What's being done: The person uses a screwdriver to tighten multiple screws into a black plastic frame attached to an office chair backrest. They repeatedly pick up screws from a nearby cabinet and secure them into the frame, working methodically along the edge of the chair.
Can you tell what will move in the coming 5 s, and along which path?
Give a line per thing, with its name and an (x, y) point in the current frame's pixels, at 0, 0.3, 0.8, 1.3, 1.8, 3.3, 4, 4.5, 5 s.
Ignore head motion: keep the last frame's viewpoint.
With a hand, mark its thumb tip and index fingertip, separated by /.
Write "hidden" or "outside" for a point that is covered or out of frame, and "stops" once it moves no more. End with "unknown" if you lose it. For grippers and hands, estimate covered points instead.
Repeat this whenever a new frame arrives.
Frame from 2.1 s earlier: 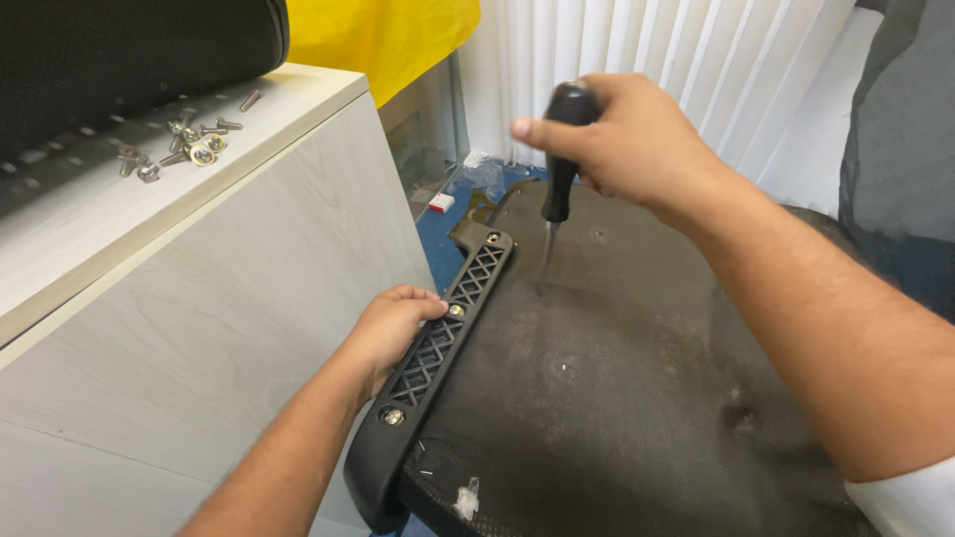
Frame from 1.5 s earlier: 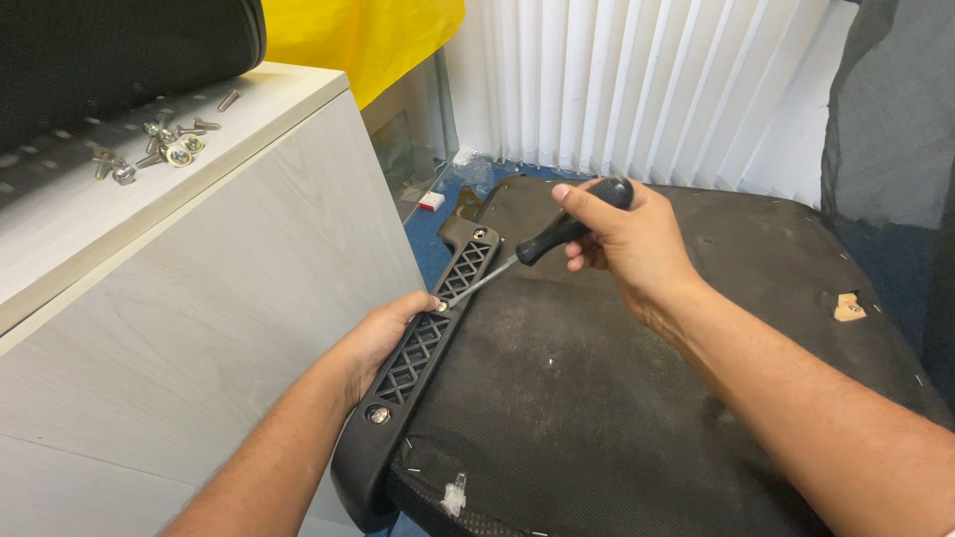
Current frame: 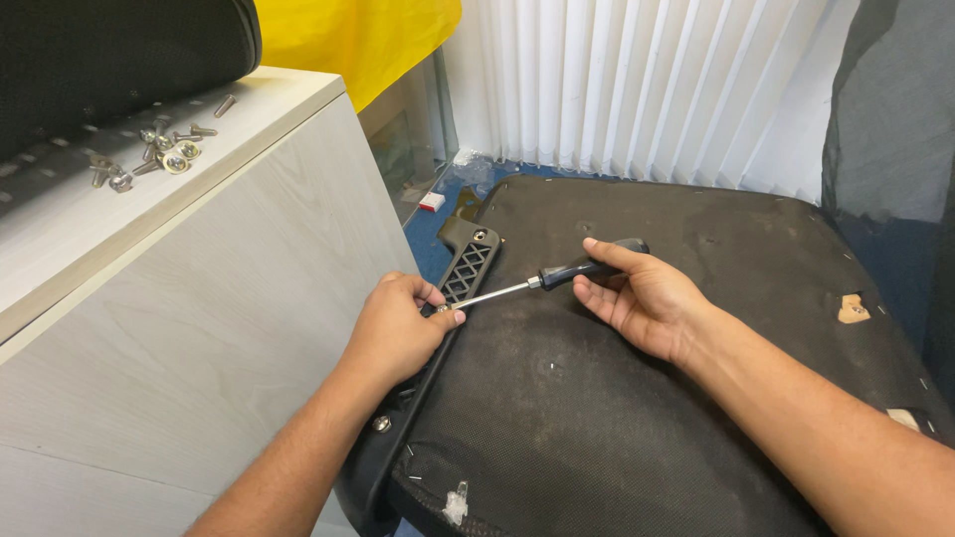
black-handled screwdriver: (558, 276) (555, 277) (556, 276) (555, 273) (555, 273) (408, 210) (478, 241) (536, 253) (534, 260)
black plastic lattice armrest frame: (424, 362) (424, 362) (424, 362) (424, 362) (424, 362) (424, 362) (424, 362) (437, 344) (465, 324)
silver screw with washer: (445, 309) (442, 310) (446, 310) (444, 308) (436, 302) (154, 158) hidden hidden hidden
left hand: (455, 314)/(436, 310) (449, 316)/(442, 306) (436, 312)/(440, 306) (450, 319)/(432, 315) (433, 282)/(421, 317) (149, 169)/(140, 153) (345, 337)/(342, 338) (389, 364)/(436, 384) (422, 348)/(454, 366)
right hand: (592, 241)/(596, 257) (589, 237)/(596, 257) (590, 236)/(597, 256) (589, 235)/(596, 255) (589, 233)/(599, 250) (466, 171)/(456, 192) (522, 203)/(526, 227) (561, 186)/(570, 207) (540, 168)/(557, 196)

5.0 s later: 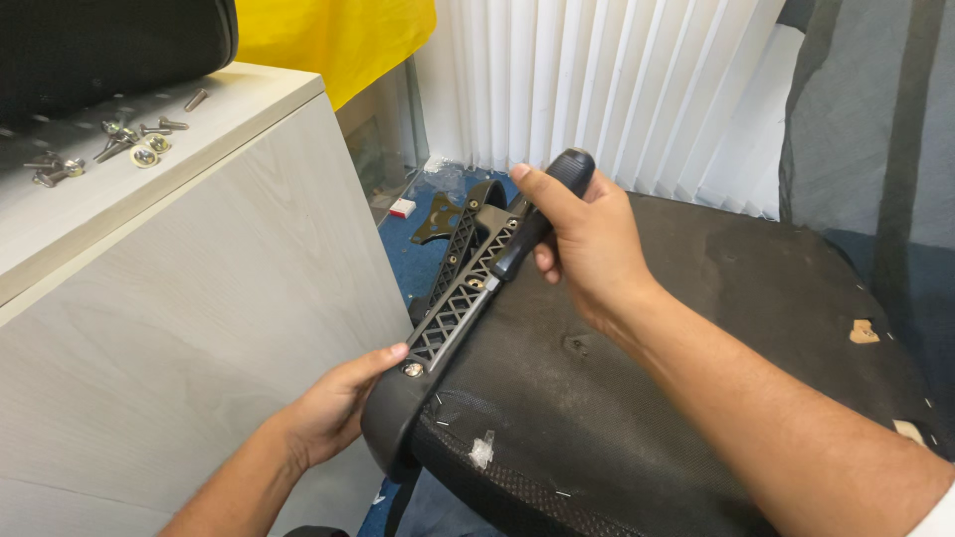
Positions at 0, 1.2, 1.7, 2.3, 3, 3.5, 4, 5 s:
black-handled screwdriver: (513, 257) (432, 236) (418, 241) (366, 252) (373, 251) (380, 252) (392, 237) (377, 242)
silver screw with washer: (413, 368) (413, 368) (405, 373) (404, 376) (406, 369) (406, 368) (400, 348) (397, 351)
left hand: (401, 344)/(433, 364) (390, 361)/(427, 367) (389, 360)/(429, 355) (387, 363)/(432, 356) (444, 381)/(432, 364) (429, 445)/(421, 335) (407, 386)/(411, 329) (402, 327)/(420, 342)
right hand: (521, 167)/(537, 195) (412, 148)/(425, 142) (388, 156)/(402, 145) (325, 210)/(295, 139) (317, 206)/(311, 137) (326, 208)/(342, 142) (358, 182)/(366, 125) (333, 200)/(346, 150)

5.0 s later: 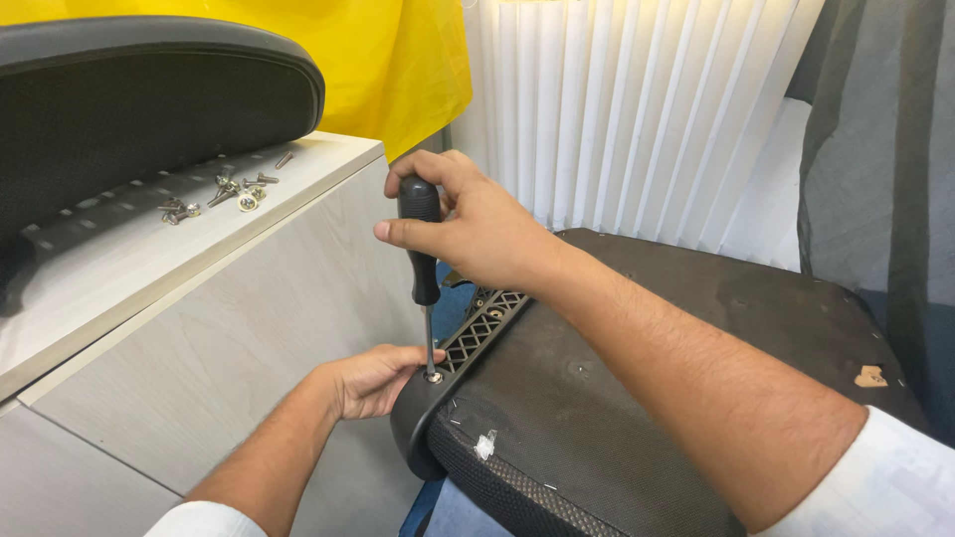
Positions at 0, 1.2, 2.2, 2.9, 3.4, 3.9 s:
black-handled screwdriver: (424, 272) (425, 271) (471, 247) (583, 369) (592, 340) (586, 361)
left hand: (438, 352)/(453, 367) (433, 316)/(438, 305) (440, 381)/(431, 338) (446, 386)/(424, 376) (458, 376)/(442, 324) (456, 364)/(452, 361)
right hand: (391, 238)/(401, 200) (395, 216)/(399, 162) (469, 185)/(481, 148) (618, 325)/(636, 340) (554, 278)/(535, 256) (509, 296)/(510, 309)

